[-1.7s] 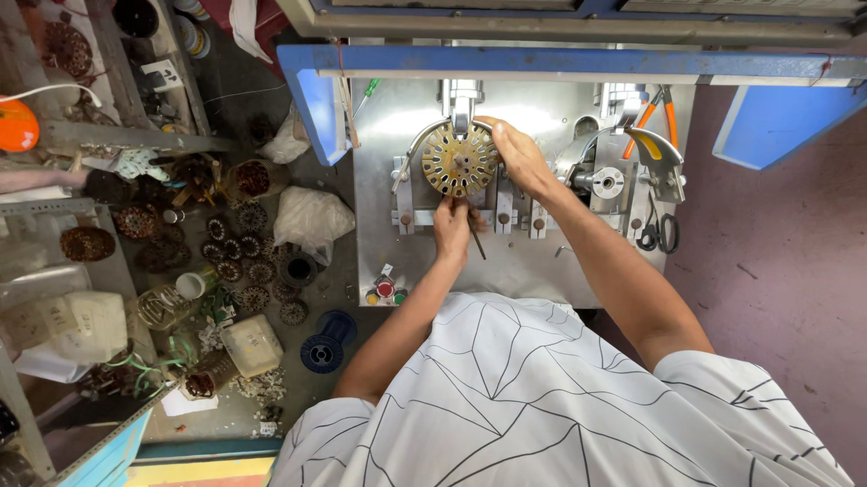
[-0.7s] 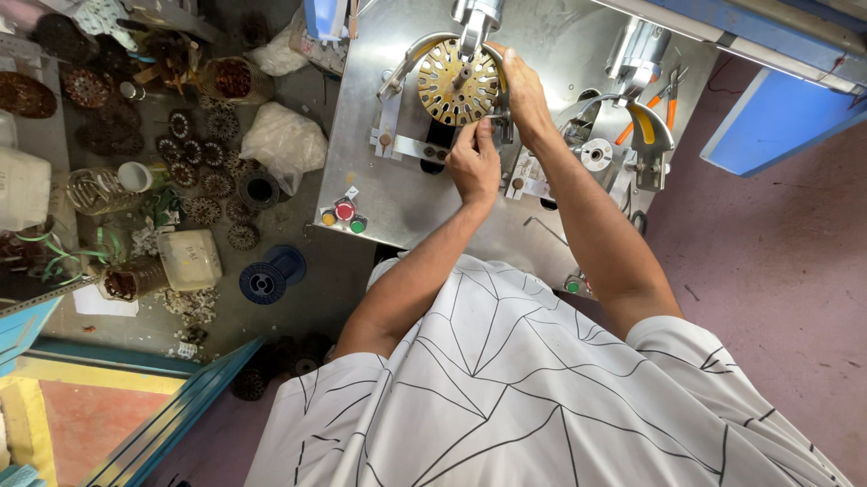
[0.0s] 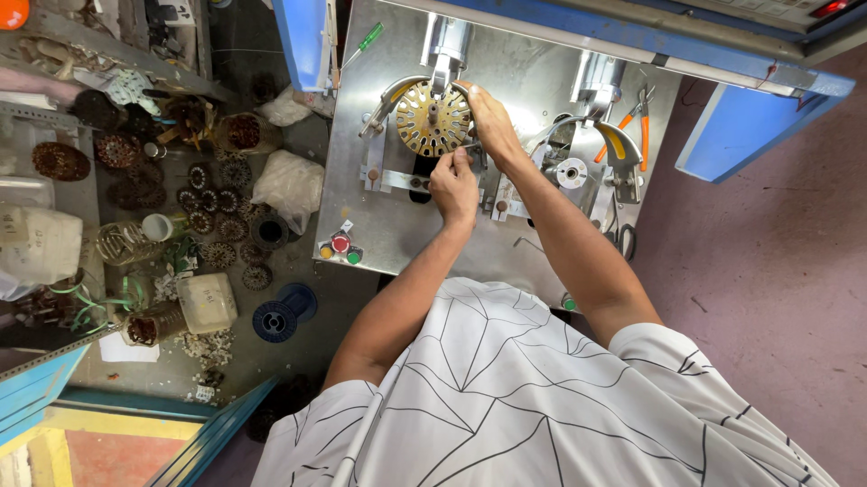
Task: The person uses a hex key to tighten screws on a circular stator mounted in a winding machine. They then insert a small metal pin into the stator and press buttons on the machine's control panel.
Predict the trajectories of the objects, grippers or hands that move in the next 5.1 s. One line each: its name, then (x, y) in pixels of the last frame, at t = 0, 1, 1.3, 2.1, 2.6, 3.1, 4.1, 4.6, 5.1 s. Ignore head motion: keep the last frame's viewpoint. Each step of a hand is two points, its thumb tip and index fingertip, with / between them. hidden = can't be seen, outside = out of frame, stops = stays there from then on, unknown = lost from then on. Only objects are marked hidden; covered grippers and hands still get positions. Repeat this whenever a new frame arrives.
large dark hex key: (463, 149) (462, 155) (451, 206) (463, 160) (470, 192) (470, 200) (476, 208) stops
left hand: (460, 147)/(467, 158) (459, 148)/(467, 153) (444, 160)/(458, 170) (460, 159)/(470, 159) (465, 160)/(477, 167) (472, 164)/(479, 171) (476, 160)/(475, 157) (480, 161)/(487, 163) (480, 164)/(486, 176)

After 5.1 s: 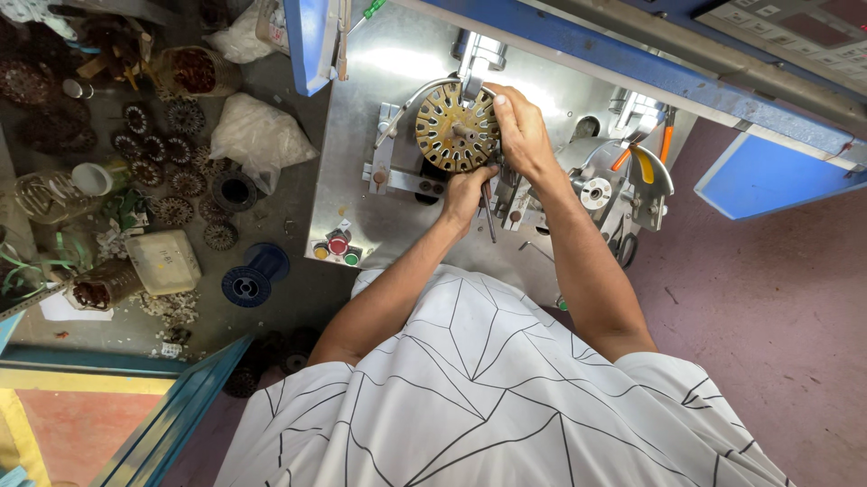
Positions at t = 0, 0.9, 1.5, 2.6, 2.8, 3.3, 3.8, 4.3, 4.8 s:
large dark hex key: (489, 214) (480, 214) (478, 213) (471, 227) (485, 227) (491, 216) (485, 201) (483, 231) (469, 213)
left hand: (491, 168)/(496, 181) (486, 166)/(489, 180) (486, 165)/(485, 182) (473, 174)/(474, 196) (479, 174)/(484, 200) (483, 166)/(491, 193) (481, 158)/(475, 178) (488, 187)/(483, 204) (477, 161)/(471, 186)

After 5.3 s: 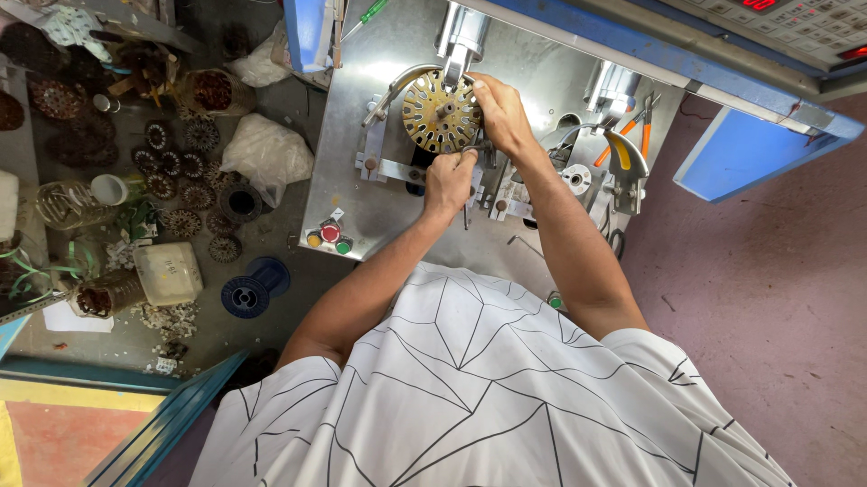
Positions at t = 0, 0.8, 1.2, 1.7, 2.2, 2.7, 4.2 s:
large dark hex key: (467, 200) (475, 187) (478, 197) (473, 202) (470, 201) (473, 202) (456, 182)
left hand: (472, 149)/(467, 179) (476, 147)/(480, 173) (476, 146)/(478, 171) (476, 150)/(473, 170) (476, 147)/(470, 171) (481, 150)/(473, 173) (463, 147)/(465, 142)

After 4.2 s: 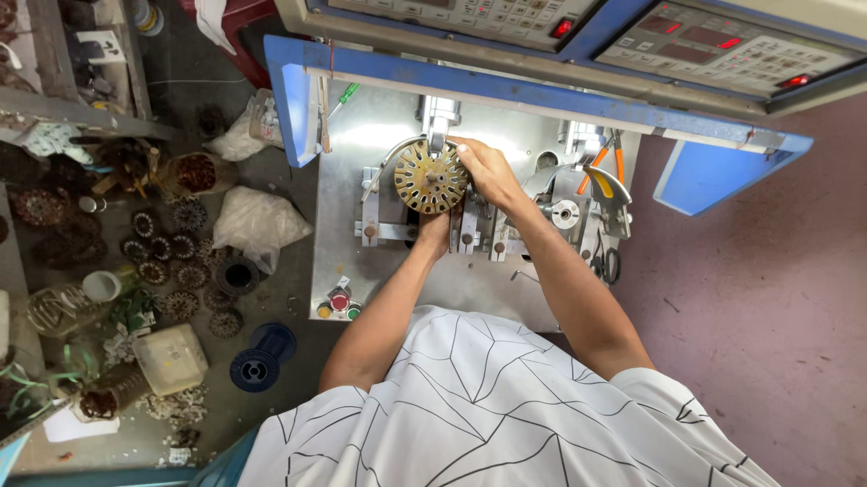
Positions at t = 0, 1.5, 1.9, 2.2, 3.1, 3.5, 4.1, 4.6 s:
left hand: (453, 193)/(454, 188) (433, 181)/(438, 191) (439, 182)/(441, 186) (437, 179)/(439, 180) (431, 172)/(439, 173) (434, 167)/(446, 168) (444, 172)/(448, 166) (441, 166)/(447, 163)
right hand: (462, 147)/(455, 133) (445, 227)/(446, 220) (441, 223)/(447, 218) (440, 224)/(444, 218) (439, 226)/(440, 216) (439, 233)/(442, 226) (439, 234)/(470, 238) (442, 238)/(448, 231)

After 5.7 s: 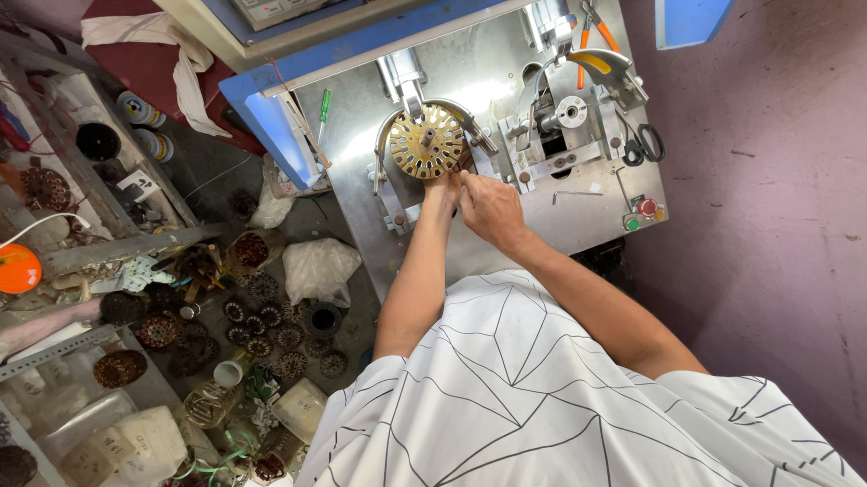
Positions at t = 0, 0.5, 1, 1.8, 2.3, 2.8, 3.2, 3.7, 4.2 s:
large dark hex key: (463, 181) (463, 180) (461, 172) (468, 164) (465, 178) (465, 180) (471, 189) (474, 172) (467, 157)
left hand: (439, 143)/(443, 141) (439, 140)/(454, 136) (441, 138)/(460, 143) (444, 145)/(456, 146) (446, 141)/(456, 141) (448, 141)/(454, 140) (447, 149)/(443, 140) (449, 158)/(443, 147) (449, 145)/(439, 138)
right hand: (466, 190)/(463, 174) (466, 196)/(469, 190) (460, 177)/(465, 176) (463, 171)/(474, 173) (473, 184)/(469, 180) (467, 189)/(471, 188) (461, 191)/(487, 177) (462, 199)/(487, 158) (457, 190)/(480, 154)

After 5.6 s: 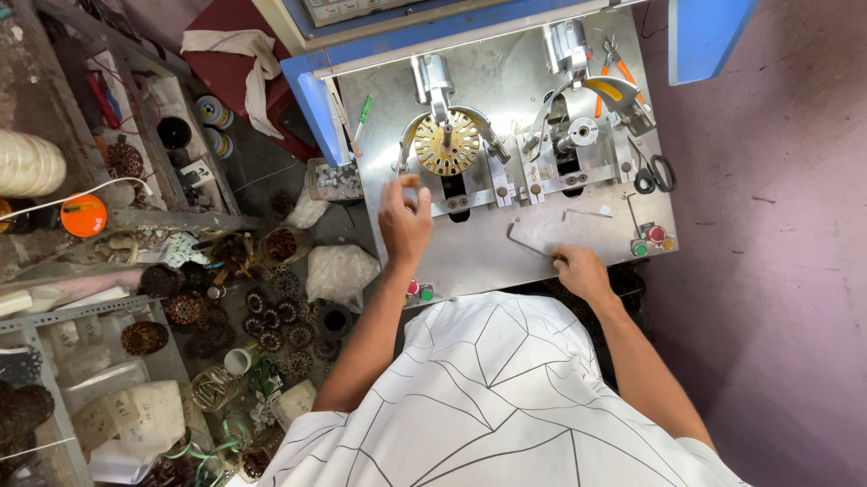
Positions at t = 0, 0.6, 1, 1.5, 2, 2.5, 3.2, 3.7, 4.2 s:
large dark hex key: (528, 245) (533, 284) stops
left hand: (427, 190)/(417, 178) (433, 159)/(424, 151) (446, 151)/(432, 129) (426, 212)/(425, 210) (438, 307)/(434, 305) (444, 312)/(441, 309) (419, 228)/(429, 221) (437, 284)/(442, 281) (434, 284)/(436, 281)
right hand: (554, 261)/(552, 252) (601, 298)/(637, 264) outside (479, 297)/(469, 268) (461, 225)/(458, 197) (433, 244)/(443, 216) (430, 280)/(427, 276) (443, 87)/(465, 30) (459, 79)/(459, 42)

